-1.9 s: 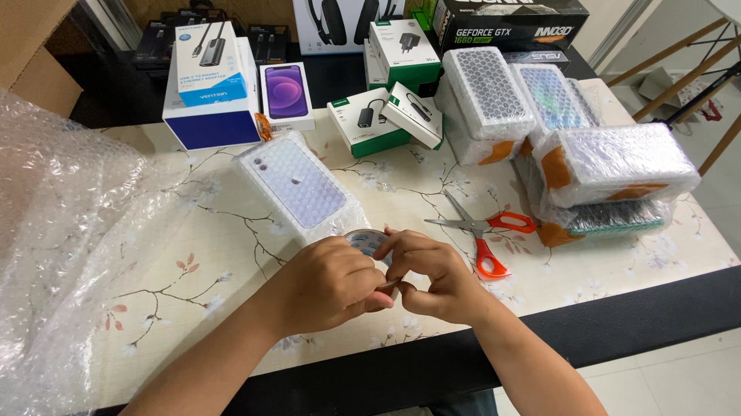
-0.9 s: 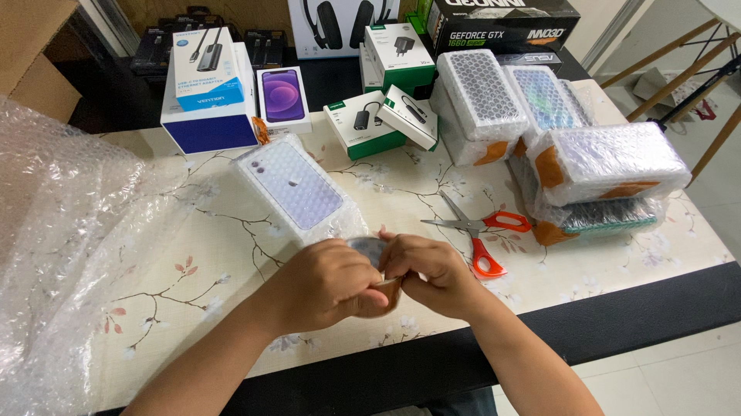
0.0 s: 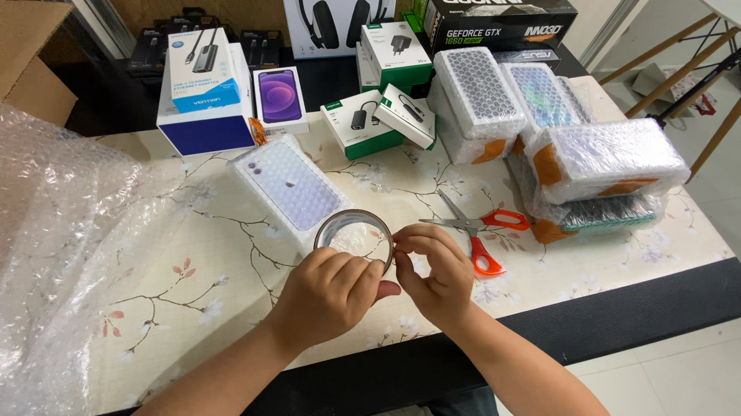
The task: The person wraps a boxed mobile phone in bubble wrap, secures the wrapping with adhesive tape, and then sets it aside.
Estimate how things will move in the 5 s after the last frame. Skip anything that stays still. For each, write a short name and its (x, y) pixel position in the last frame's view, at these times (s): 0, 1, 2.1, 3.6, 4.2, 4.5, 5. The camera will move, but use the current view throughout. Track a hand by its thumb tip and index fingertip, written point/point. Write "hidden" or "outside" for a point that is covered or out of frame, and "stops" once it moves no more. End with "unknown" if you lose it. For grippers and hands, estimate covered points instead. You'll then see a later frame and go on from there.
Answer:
roll of brown packing tape: (354, 244) (372, 246) (394, 268) (397, 252) stops
orange-handled scissors: (472, 226) (472, 226) (472, 226) (477, 234) (490, 230) (468, 225) (472, 226)
cut piece of brown tape: hidden hidden hidden (417, 206) (416, 207) (416, 205) (406, 155)
left hand: (401, 288)/(373, 268) (393, 276)/(376, 261) (400, 280)/(364, 246) (420, 204)/(421, 196) (419, 202)/(416, 194) (418, 201)/(421, 194) (402, 163)/(399, 156)
right hand: (398, 248)/(400, 248) (415, 232)/(407, 228) (433, 205)/(427, 199) (486, 261)/(498, 239) (525, 265)/(506, 216) (498, 264)/(486, 215) (496, 255)/(488, 228)

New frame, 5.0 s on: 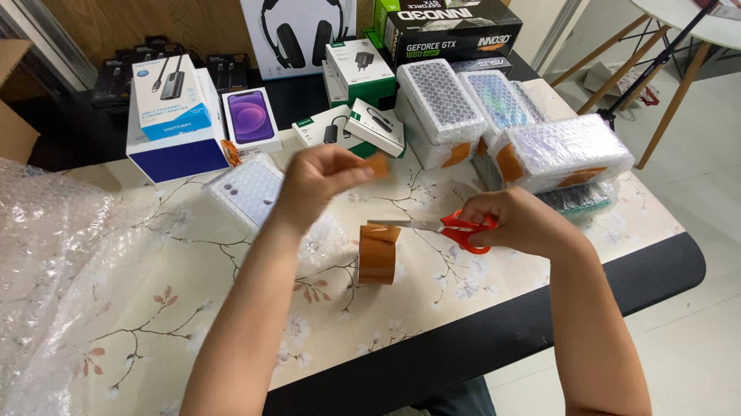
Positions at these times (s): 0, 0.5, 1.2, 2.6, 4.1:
roll of brown packing tape: (376, 255) (389, 231) (391, 237) hidden (407, 207)
orange-handled scissors: (445, 226) (463, 242) (528, 239) (419, 256) (419, 256)
bubble-wrapped white phone box: (262, 202) (262, 202) (262, 202) (262, 202) (311, 208)
cut piece of brown tape: (376, 165) (393, 297) (389, 290) (284, 304) (263, 220)
left hand: (373, 173)/(370, 167) (399, 311)/(391, 261) (391, 296)/(389, 275) (286, 315)/(284, 280) (248, 244)/(305, 204)
right hand: (469, 251)/(460, 227) (469, 257)/(465, 249) (537, 261)/(538, 240) (394, 216)/(399, 197) (335, 221)/(340, 207)

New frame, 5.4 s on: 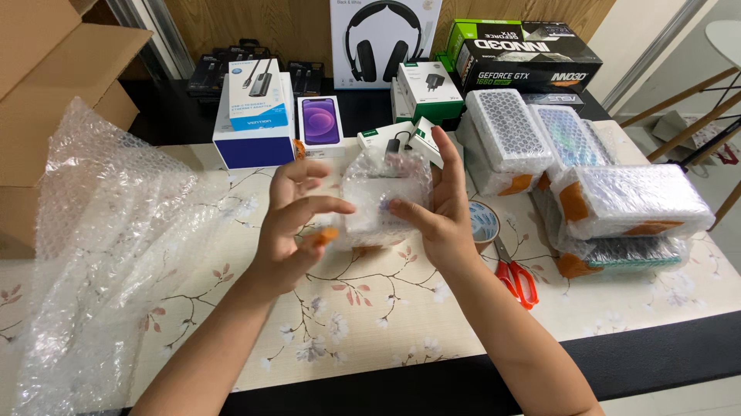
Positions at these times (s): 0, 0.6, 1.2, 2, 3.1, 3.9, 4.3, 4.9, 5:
bubble-wrapped white phone box: (384, 201) (378, 204) (377, 208) (374, 214) (365, 217) (373, 223) (372, 229) stops
cut piece of brown tape: (325, 236) (341, 273) (346, 260) (325, 258) (322, 248) (332, 287) (313, 297) (307, 264) (306, 258)
left hand: (325, 253)/(351, 210) (369, 280)/(361, 194) (359, 276)/(373, 216) (334, 275)/(357, 188) (323, 270)/(344, 181) (357, 301)/(307, 172) (323, 311)/(338, 208) (320, 274)/(354, 202) (310, 270)/(355, 202)
right hand: (396, 200)/(445, 127) (381, 209)/(398, 194) (385, 207)/(435, 143) (376, 216)/(375, 214) (381, 211)/(378, 208) (382, 208)/(386, 171) (381, 218)/(398, 160) (378, 229)/(392, 182) (381, 227)/(396, 182)

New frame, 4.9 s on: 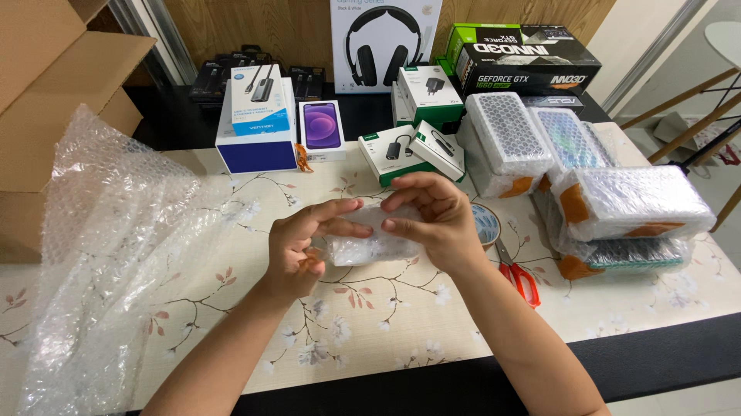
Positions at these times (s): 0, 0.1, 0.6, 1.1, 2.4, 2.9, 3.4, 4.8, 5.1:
bubble-wrapped white phone box: (370, 235) (371, 233) (362, 216) (363, 206) (371, 210) (378, 209) (378, 214) stops
cut piece of brown tape: (308, 265) (307, 259) (290, 226) (310, 228) (310, 267) (374, 281) (357, 251) (343, 253) (360, 259)
left hand: (320, 274)/(353, 203) (310, 270)/(355, 203) (282, 237)/(340, 192) (302, 247)/(354, 193) (321, 276)/(340, 205) (389, 295)/(384, 219) (363, 271)/(378, 220) (359, 267)/(379, 216) (371, 268)/(378, 216)
right hand: (378, 230)/(392, 183) (381, 228)/(396, 183) (391, 242)/(407, 207) (385, 208)/(396, 181) (398, 198)/(393, 201) (400, 197)/(395, 199) (396, 199)/(389, 186) (389, 206)/(385, 189) (383, 237)/(380, 220)

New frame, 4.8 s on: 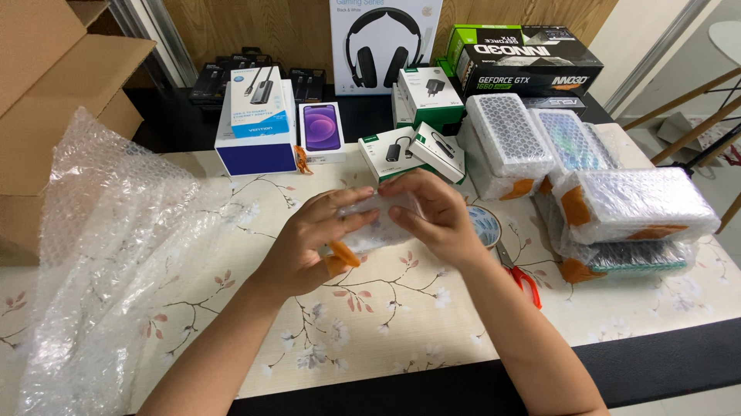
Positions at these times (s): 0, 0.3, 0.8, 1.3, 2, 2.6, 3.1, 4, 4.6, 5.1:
bubble-wrapped white phone box: (377, 222) (377, 218) (375, 218) (370, 220) (371, 218) (374, 226) (374, 230) (374, 239) (375, 239) (384, 214)
cut piece of brown tape: (342, 257) (359, 263) (377, 283) (379, 265) (380, 244) (414, 217) (384, 233) (367, 214) (377, 216) (432, 215)
left hand: (358, 271)/(378, 219) (370, 272)/(377, 219) (380, 288)/(380, 221) (376, 318)/(382, 221) (389, 291)/(375, 237) (379, 265)/(377, 224) (381, 243)/(383, 234) (372, 241)/(357, 244) (374, 240)/(368, 237) (378, 247)/(379, 198)
right hand: (388, 209)/(384, 192) (382, 240)/(379, 224) (375, 288)/(366, 255) (385, 271)/(375, 236) (391, 244)/(385, 214) (431, 218)/(436, 199) (393, 226)/(395, 210) (375, 216)/(381, 192) (397, 213)/(379, 144) (449, 223)/(457, 156)

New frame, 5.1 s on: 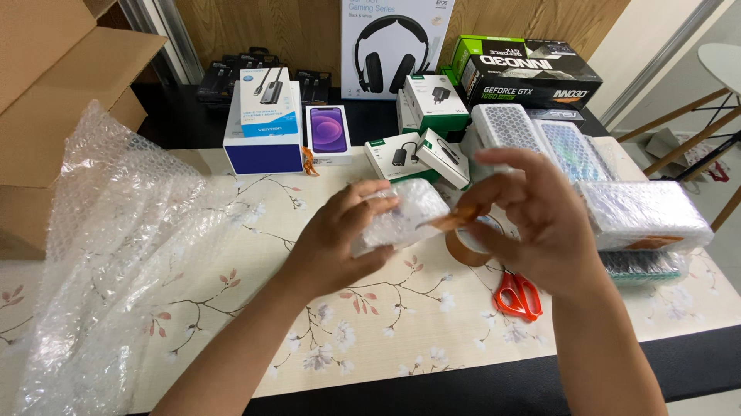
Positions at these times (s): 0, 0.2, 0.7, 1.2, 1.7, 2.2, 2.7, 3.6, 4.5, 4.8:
bubble-wrapped white phone box: (399, 216) (405, 226) (405, 228) (401, 228) (396, 223) (397, 227) (398, 229) (400, 240) (396, 246) (403, 230)
cut piece of brown tape: (454, 218) (447, 246) (448, 188) (451, 197) (440, 193) (431, 192) (430, 192) (433, 187) (421, 190) (426, 168)
left hand: (393, 248)/(395, 201) (410, 265)/(405, 216) (391, 229)/(394, 231) (397, 232)/(403, 221) (393, 242)/(372, 227) (401, 245)/(374, 242) (395, 242)/(385, 227) (407, 252)/(403, 256) (405, 250)/(391, 190) (416, 218)/(401, 161)
right hand: (469, 227)/(483, 162) (455, 246)/(446, 207) (428, 266)/(484, 180) (434, 252)/(542, 179) (419, 235)/(537, 180) (423, 233)/(521, 159) (423, 234)/(523, 150) (424, 237)/(524, 142) (419, 234)/(510, 135) (418, 211)/(504, 118)

